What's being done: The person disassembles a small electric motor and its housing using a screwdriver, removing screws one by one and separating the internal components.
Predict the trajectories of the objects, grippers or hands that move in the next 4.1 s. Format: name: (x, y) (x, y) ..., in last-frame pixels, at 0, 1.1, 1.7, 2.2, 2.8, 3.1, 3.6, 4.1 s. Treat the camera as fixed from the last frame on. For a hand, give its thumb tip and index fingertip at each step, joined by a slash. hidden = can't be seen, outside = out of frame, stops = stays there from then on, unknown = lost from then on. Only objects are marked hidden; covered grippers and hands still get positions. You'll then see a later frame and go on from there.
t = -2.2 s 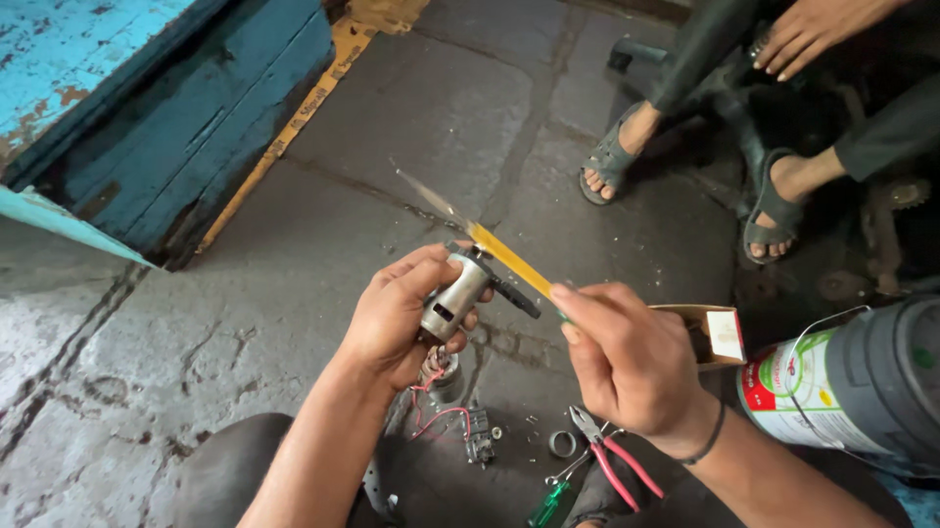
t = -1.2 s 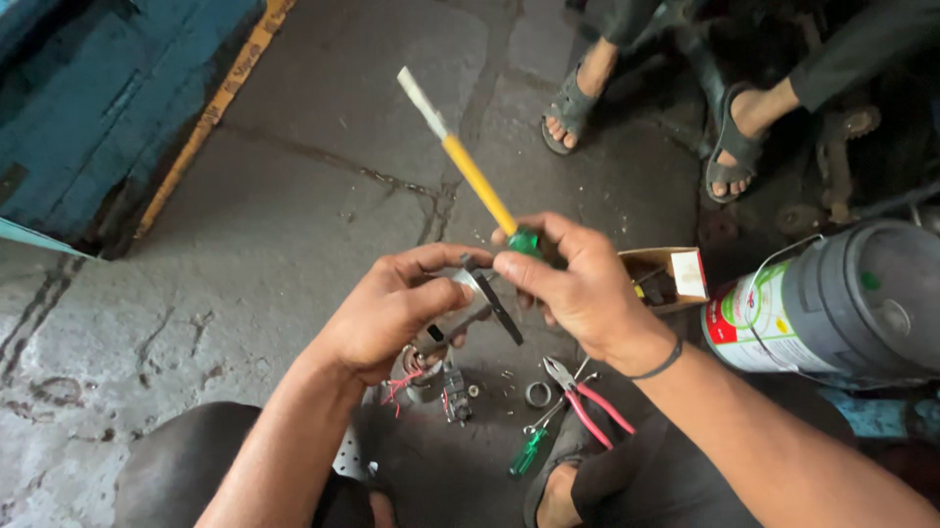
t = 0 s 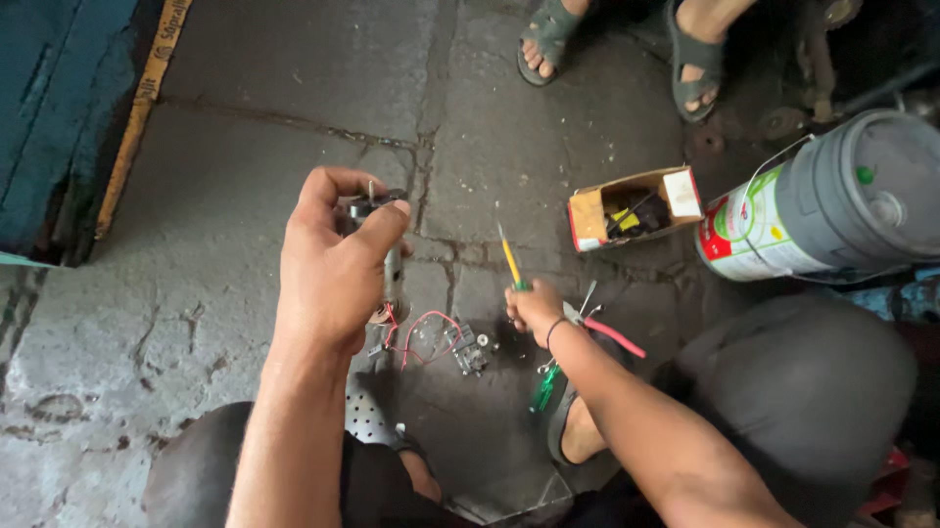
small electric motor with black plastic bracket: (370, 210) (462, 257) (453, 256) (449, 249) (450, 258) (447, 257) (444, 256) (375, 209)
large screwdriver with green handle and yellow shaft: (513, 270) (566, 142) (577, 139) (571, 141) (589, 139) (592, 136) (563, 142) (525, 207)
left hand: (403, 208)/(383, 192) (477, 308)/(472, 227) (466, 288)/(465, 253) (462, 270)/(454, 239) (463, 276)/(450, 240) (464, 276)/(454, 236) (457, 266)/(443, 235) (392, 218)/(363, 188)
right hand: (505, 294)/(508, 297) (549, 212)/(548, 200) (552, 226)/(563, 207) (540, 222)/(558, 208) (546, 230)/(567, 216) (547, 231)/(570, 215) (543, 228)/(549, 213) (528, 248)/(510, 257)

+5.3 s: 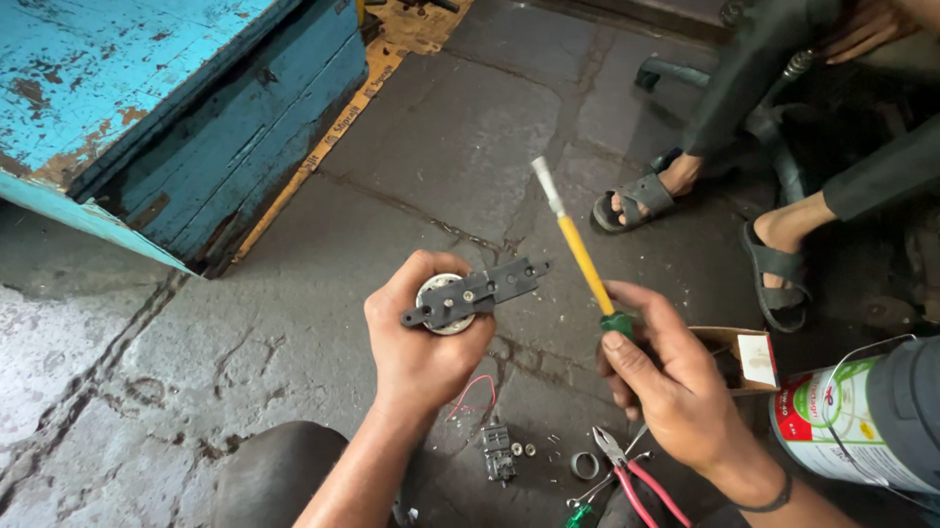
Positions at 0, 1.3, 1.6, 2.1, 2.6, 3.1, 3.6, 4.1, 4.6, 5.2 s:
small electric motor with black plastic bracket: (464, 298) (516, 348) (497, 328) (519, 316) (489, 325) (401, 327) (452, 312) (450, 295) (445, 296) (494, 318)
large screwdriver with green handle and yellow shaft: (590, 276) (573, 314) (648, 246) (709, 229) (781, 209) (869, 185) (624, 281) (602, 300) (599, 303) (600, 295)
left hand: (478, 303)/(466, 282) (522, 353)/(525, 323) (505, 334)/(501, 303) (525, 328)/(505, 295) (498, 336)/(475, 307) (428, 333)/(409, 309) (490, 322)/(475, 298) (474, 302)/(459, 283) (461, 297)/(448, 282) (497, 330)/(492, 307)
right hand: (609, 342)/(598, 295) (608, 354)/(602, 314) (677, 304)/(674, 270) (737, 179)/(729, 149) unknown

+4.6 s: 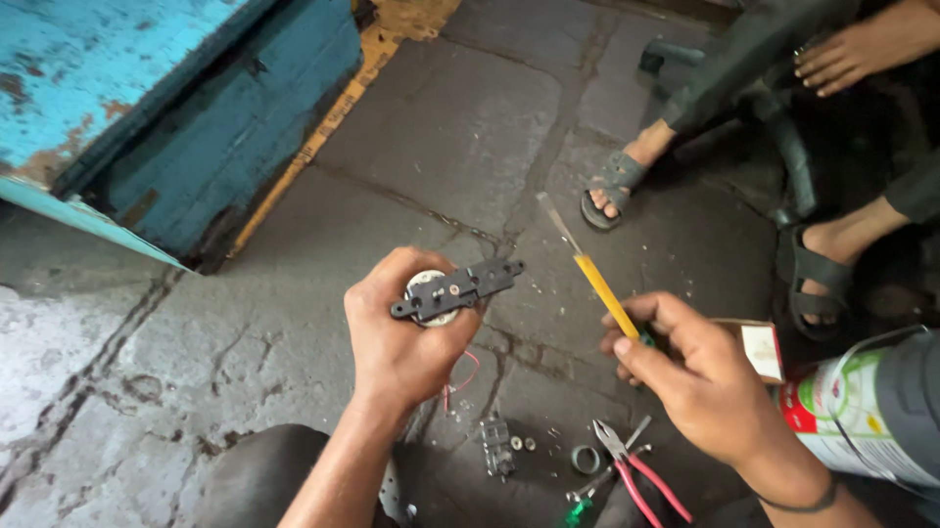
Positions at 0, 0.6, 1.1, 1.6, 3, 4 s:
small electric motor with black plastic bracket: (446, 293) (498, 317) (488, 306) (483, 312) (515, 312) (554, 384)
large screwdriver with green handle and yellow shaft: (608, 299) (609, 291) (667, 258) (598, 280) (475, 275) (601, 310)
left hand: (464, 295)/(450, 278) (501, 329)/(497, 305) (504, 324)/(496, 299) (517, 345)/(507, 309) (535, 345)/(525, 318) (535, 413)/(541, 370)
right hand: (618, 339)/(605, 323) (620, 325)/(606, 307) (664, 333)/(672, 272) (616, 323)/(613, 298) (557, 359)/(557, 349) (627, 333)/(629, 297)

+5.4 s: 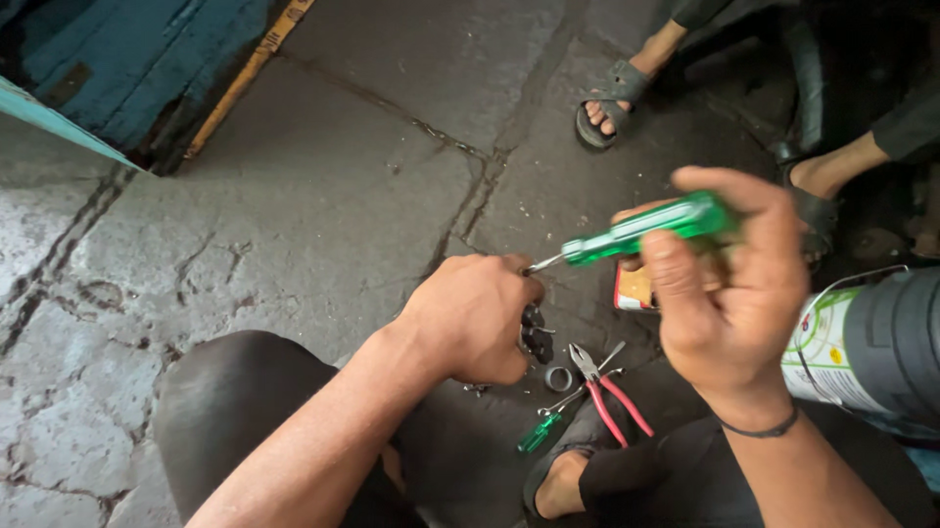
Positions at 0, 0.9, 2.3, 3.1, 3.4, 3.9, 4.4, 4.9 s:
small electric motor with black plastic bracket: (535, 334) (536, 337) (511, 245) (513, 290) (517, 289) (515, 285) stops
large screwdriver with green handle and yellow shaft: (587, 249) (557, 262) (558, 258) (738, 270) (728, 266) (708, 280) (724, 250) (733, 245)
left hand: (503, 347)/(518, 314) (506, 352)/(515, 322) (507, 262)/(503, 228) (509, 305)/(515, 279) (514, 308)/(520, 281) (511, 300)/(513, 275) stops
right hand: (650, 234)/(687, 186) (586, 262)/(596, 225) (584, 234)/(599, 234) outside outside outside outside outside

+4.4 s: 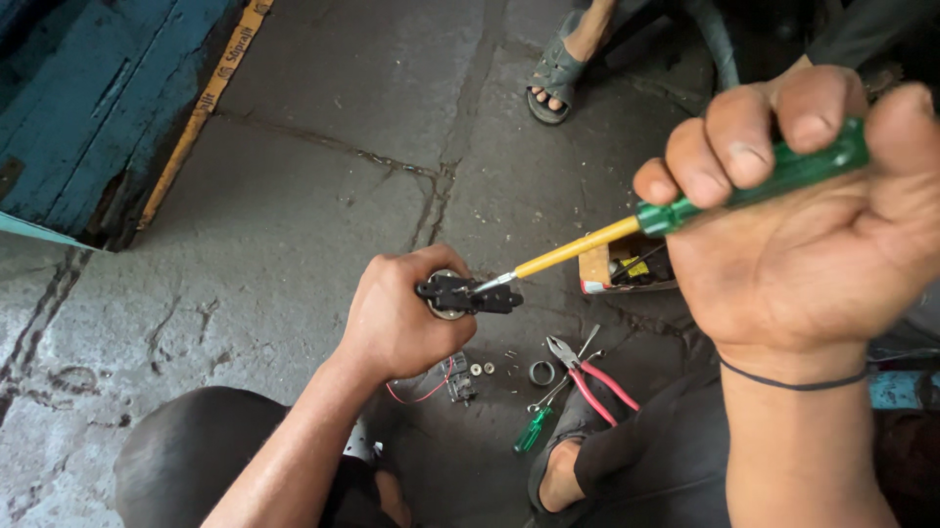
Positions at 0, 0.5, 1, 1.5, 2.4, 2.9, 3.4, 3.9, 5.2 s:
small electric motor with black plastic bracket: (460, 295) (455, 292) (452, 291) (451, 290) (449, 288) (447, 287) (452, 295) (450, 290) (424, 279)
large screwdriver with green handle and yellow shaft: (624, 229) (621, 224) (617, 229) (611, 219) (620, 216) (610, 231) (631, 241) (616, 226) (595, 201)
left hand: (459, 312)/(459, 284) (457, 310)/(457, 283) (453, 309)/(453, 283) (450, 305)/(451, 282) (451, 310)/(451, 282) (451, 305)/(451, 279) (452, 314)/(455, 285) (451, 308)/(452, 283) (431, 294)/(429, 270)
right hand: (921, 106)/(810, 175) (878, 141)/(791, 154) (763, 189)/(763, 129) (725, 169)/(754, 141) (774, 159)/(766, 153) (922, 140)/(794, 197) outside/(814, 213) outside/(808, 154) (737, 138)/(760, 72)

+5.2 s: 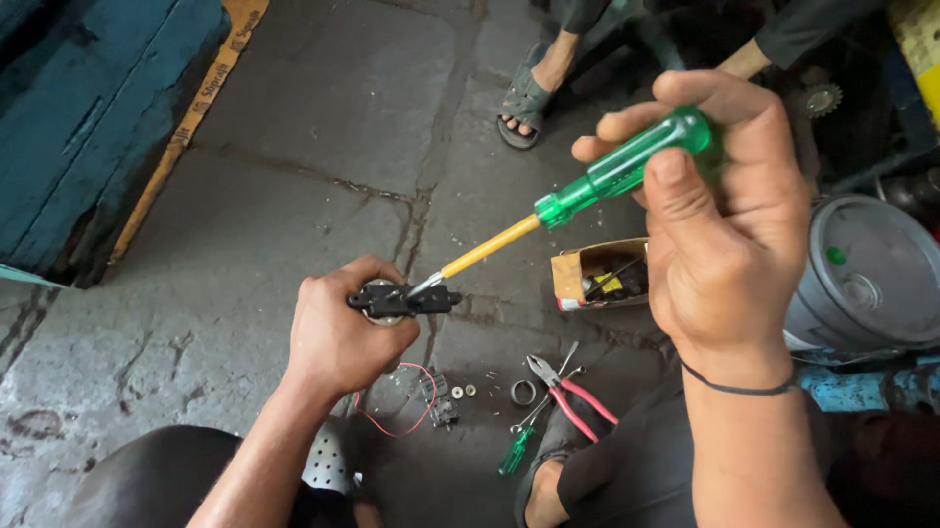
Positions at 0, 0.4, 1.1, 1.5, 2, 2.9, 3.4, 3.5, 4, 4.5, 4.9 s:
small electric motor with black plastic bracket: (394, 301) (391, 298) (391, 297) (390, 296) (395, 298) (491, 351) (496, 335) (491, 331) (484, 321) (486, 320) (488, 328)
large screwdriver with green handle and yellow shaft: (538, 219) (532, 214) (529, 214) (534, 220) (535, 224) (537, 264) (503, 265) (501, 263) (529, 251) (507, 255) (498, 264)
left hand: (401, 315)/(398, 291) (397, 314)/(395, 290) (396, 310)/(391, 288) (397, 311)/(389, 287) (404, 311)/(396, 288) (507, 346)/(493, 337) (509, 339)/(496, 327) (508, 332)/(493, 324) (499, 320)/(484, 312) stops
right hand: (656, 156)/(674, 97) (640, 163)/(675, 90) (619, 168)/(668, 89) (629, 172)/(678, 82) (651, 155)/(666, 101) (640, 37)/(588, 118) (552, 67)/(520, 121) (558, 70)/(524, 117) (614, 56)/(587, 139) (572, 44)/(559, 136) (525, 83)/(533, 162)

